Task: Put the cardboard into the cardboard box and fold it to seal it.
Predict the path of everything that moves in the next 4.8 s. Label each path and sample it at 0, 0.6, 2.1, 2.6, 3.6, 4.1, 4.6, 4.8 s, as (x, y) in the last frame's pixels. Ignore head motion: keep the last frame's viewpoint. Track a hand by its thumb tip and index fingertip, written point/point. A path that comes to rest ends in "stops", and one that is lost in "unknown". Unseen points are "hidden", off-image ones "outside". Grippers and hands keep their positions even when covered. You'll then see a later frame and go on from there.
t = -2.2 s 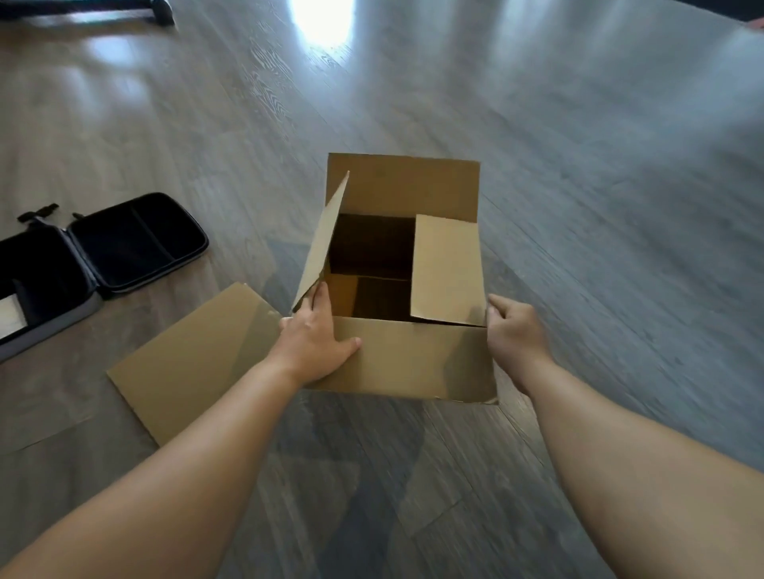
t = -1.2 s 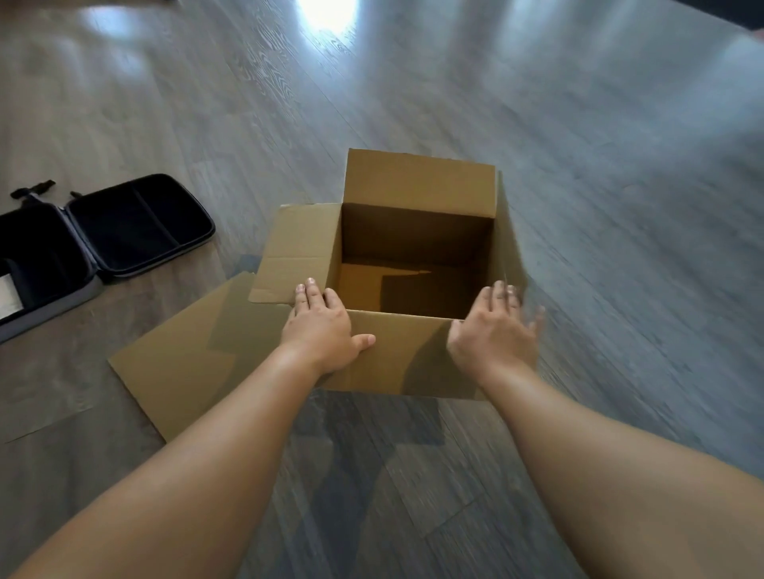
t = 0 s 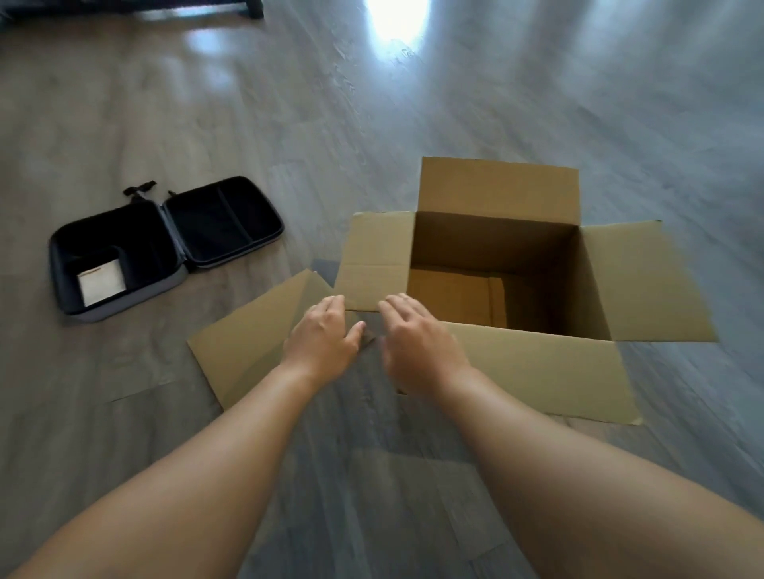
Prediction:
brown cardboard box: (507, 293) (507, 293) (507, 293) (507, 293) (471, 295) (403, 293) (376, 286) (374, 282)
flat cardboard sheet: (260, 337) (276, 342) (215, 231) (447, 236) (372, 297) stops
left hand: (362, 319)/(341, 297) (249, 397)/(232, 406) (135, 315)/(125, 306) (379, 282)/(367, 269) (396, 311)/(393, 318) (290, 310)/(280, 299) (234, 313)/(209, 307) (228, 299)/(214, 293)
right hand: (385, 336)/(383, 302) (332, 353)/(351, 313) (285, 270)/(304, 252) (510, 290)/(528, 275) (574, 321)/(597, 307) (514, 308)/(549, 298) (494, 277)/(519, 258) (454, 270)/(471, 236)

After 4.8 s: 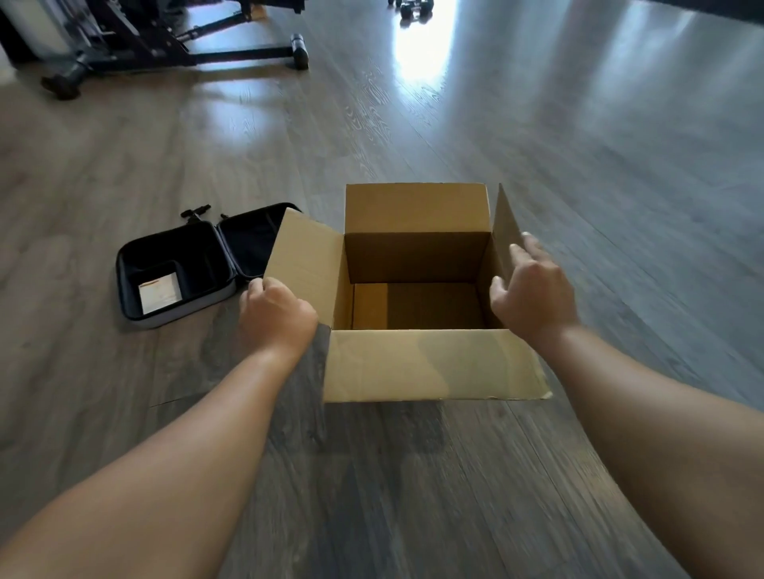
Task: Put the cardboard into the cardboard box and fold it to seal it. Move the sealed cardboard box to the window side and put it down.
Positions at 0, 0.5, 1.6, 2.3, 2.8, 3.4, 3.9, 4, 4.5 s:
brown cardboard box: (420, 296) (423, 301) (424, 291) (441, 317) (468, 328) (464, 337) (433, 330) (409, 321) (90, 123)
left hand: (290, 305)/(276, 300) (340, 330)/(364, 311) (349, 312)/(335, 281) (373, 336)/(365, 309) (390, 337)/(384, 333) (398, 323)/(387, 291) (368, 317)/(355, 304) (350, 313)/(334, 294) (8, 196)/outside
right hand: (499, 285)/(514, 254) (505, 324)/(486, 316) (497, 312)/(514, 271) (510, 296)/(522, 291) (530, 287)/(538, 265) (523, 332)/(532, 327) (482, 321)/(500, 297) (460, 310)/(477, 285) (249, 150)/(283, 129)

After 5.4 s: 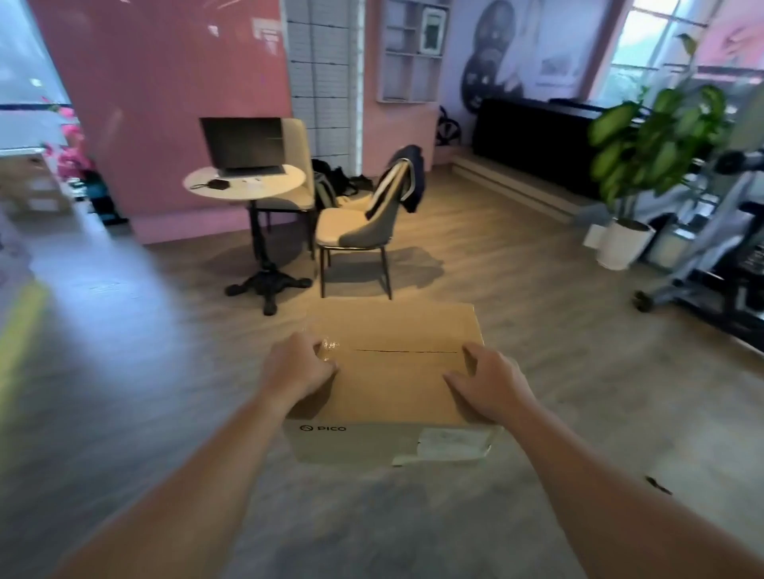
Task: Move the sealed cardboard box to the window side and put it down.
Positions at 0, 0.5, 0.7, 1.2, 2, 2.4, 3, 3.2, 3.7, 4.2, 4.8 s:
brown cardboard box: (392, 380) (163, 285) (120, 242) outside outside outside (4, 99) (1, 91) outside outside outside
left hand: (342, 361)/(324, 343) (136, 302)/(121, 298) (86, 267)/(71, 267) outside outside outside outside outside outside outside outside
right hand: (445, 369)/(463, 354) (233, 283)/(253, 270) (183, 250)/(202, 245) (68, 199)/(85, 194) (45, 150)/(58, 146) (37, 141)/(47, 139) (39, 122)/(48, 123) (33, 113)/(40, 113) (16, 105)/(22, 107) (0, 101)/(6, 101) outside

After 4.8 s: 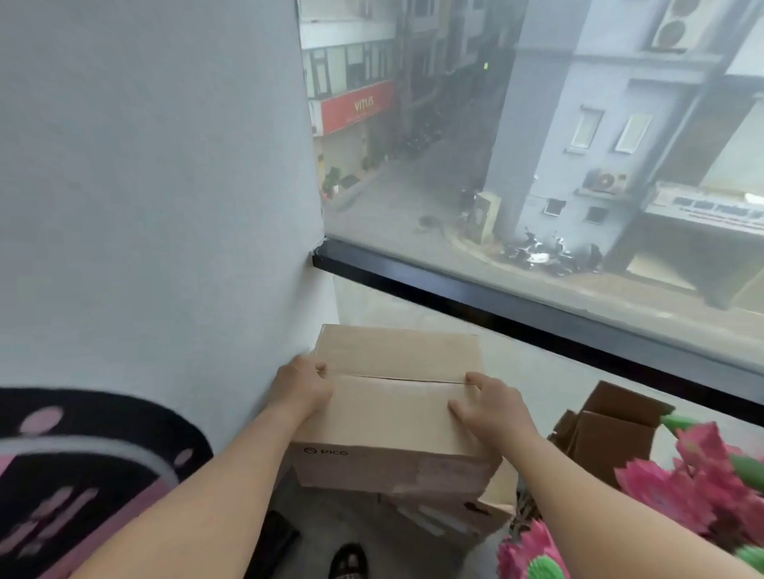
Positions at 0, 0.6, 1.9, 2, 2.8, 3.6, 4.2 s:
brown cardboard box: (396, 408) (345, 332) (351, 335) (351, 335) hidden hidden hidden
left hand: (315, 387)/(323, 387) (296, 335)/(306, 326) (507, 363)/(482, 374) (565, 407)/(533, 410) unknown
right hand: (450, 398)/(464, 374) (384, 381)/(395, 365) (573, 421)/(606, 427) (638, 490)/(679, 503) unknown

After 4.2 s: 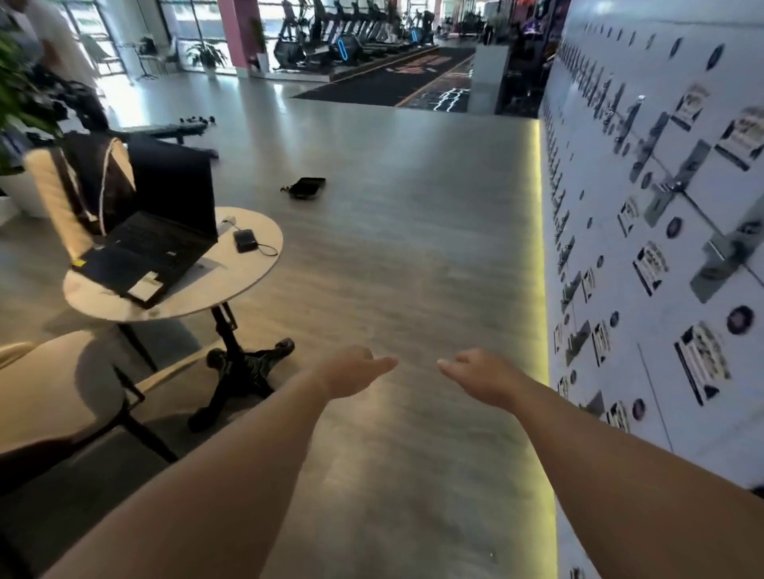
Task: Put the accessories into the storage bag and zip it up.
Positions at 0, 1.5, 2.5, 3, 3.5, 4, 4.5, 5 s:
left hand: (398, 357)/(371, 382) (382, 138)/(373, 151) (348, 105)/(340, 116) (323, 99)/(319, 109) (293, 106)/(289, 115) (282, 117)/(278, 125) (279, 155)/(275, 161) (281, 184)/(279, 187)
right hand: (438, 362)/(456, 380) (402, 144)/(409, 151) (361, 108)/(364, 115) (331, 100)/(332, 106) (306, 106)/(310, 114) (294, 119)/(299, 125) (286, 154)/(291, 159) (286, 184)/(287, 184)

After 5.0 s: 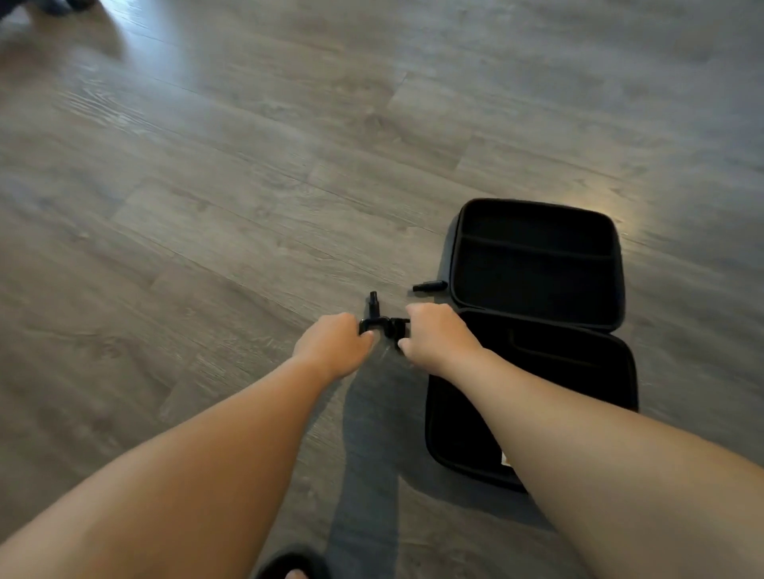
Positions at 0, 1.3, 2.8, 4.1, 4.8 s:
small black clip accessory: (398, 330) (454, 300) hidden hidden hidden
black bracket accessory with peg: (374, 315) (374, 315) (375, 317) (561, 385) (527, 374)
left hand: (368, 330)/(355, 348) (443, 299)/(452, 304) (361, 331)/(360, 330) (529, 385)/(541, 381) (498, 328)/(499, 329)
right hand: (400, 341)/(410, 334) (461, 309)/(455, 306) (395, 331)/(394, 325) (556, 411)/(573, 417) (544, 391)/(546, 384)

